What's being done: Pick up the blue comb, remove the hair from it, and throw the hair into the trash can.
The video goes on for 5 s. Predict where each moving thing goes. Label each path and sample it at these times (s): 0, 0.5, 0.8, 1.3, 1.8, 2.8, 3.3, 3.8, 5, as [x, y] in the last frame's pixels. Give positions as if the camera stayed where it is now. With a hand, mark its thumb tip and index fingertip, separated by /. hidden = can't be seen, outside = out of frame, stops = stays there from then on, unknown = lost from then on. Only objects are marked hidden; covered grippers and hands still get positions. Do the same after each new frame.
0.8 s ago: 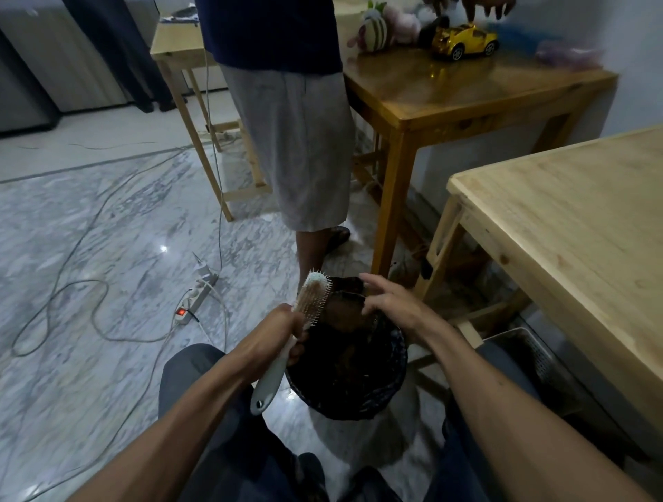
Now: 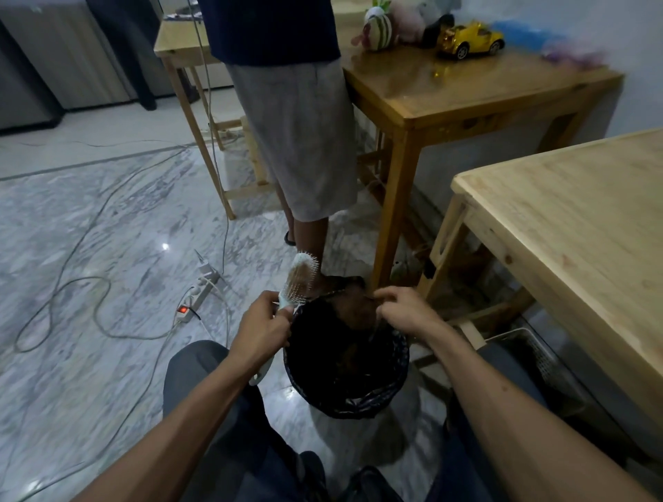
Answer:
light blue comb: [287, 302] [296, 297] [283, 300] [308, 300] [299, 297] [274, 286] [311, 285] [313, 293] [299, 286]
clump of brown hair: [300, 281] [317, 277] [298, 277] [331, 280] [335, 298] [352, 363] stops
left hand: [290, 302]/[285, 298] [298, 293]/[296, 284] [287, 297]/[281, 288] [307, 305]/[310, 295] [299, 302]/[299, 290] [277, 290]/[277, 282] [311, 288]/[313, 274] [315, 302]/[318, 283] [293, 299]/[298, 276]
right hand: [375, 313]/[370, 297] [348, 293]/[347, 297] [367, 300]/[366, 305] [343, 301]/[339, 309] [344, 292]/[346, 286] [363, 297]/[360, 300] [334, 307]/[331, 307] [332, 284]/[336, 288] [351, 303]/[351, 308]

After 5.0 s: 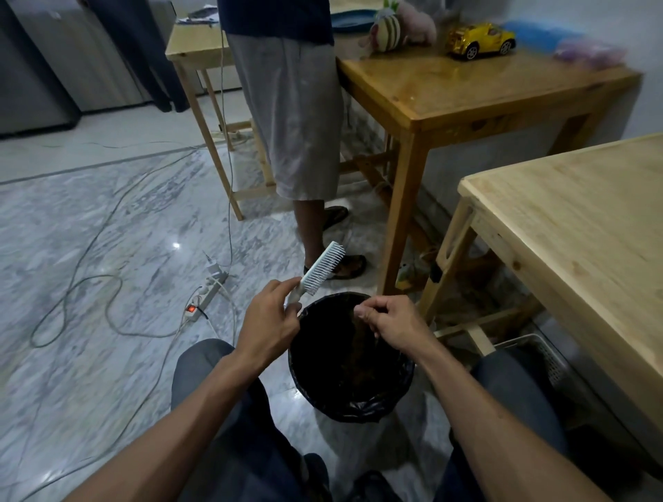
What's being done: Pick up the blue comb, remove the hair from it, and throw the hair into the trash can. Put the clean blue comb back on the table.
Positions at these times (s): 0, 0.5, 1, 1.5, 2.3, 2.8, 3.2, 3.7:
light blue comb: [304, 289] [313, 291] [294, 289] [308, 297] [328, 283] [409, 215] outside outside
left hand: [297, 301]/[302, 278] [307, 302]/[318, 290] [290, 302]/[294, 280] [302, 304]/[308, 293] [324, 290]/[330, 273] [394, 247]/[400, 226] outside outside
right hand: [356, 306]/[355, 312] [342, 297]/[347, 284] [370, 306]/[362, 311] [361, 289]/[363, 314] [358, 258]/[366, 253] [460, 181]/[460, 180] outside outside

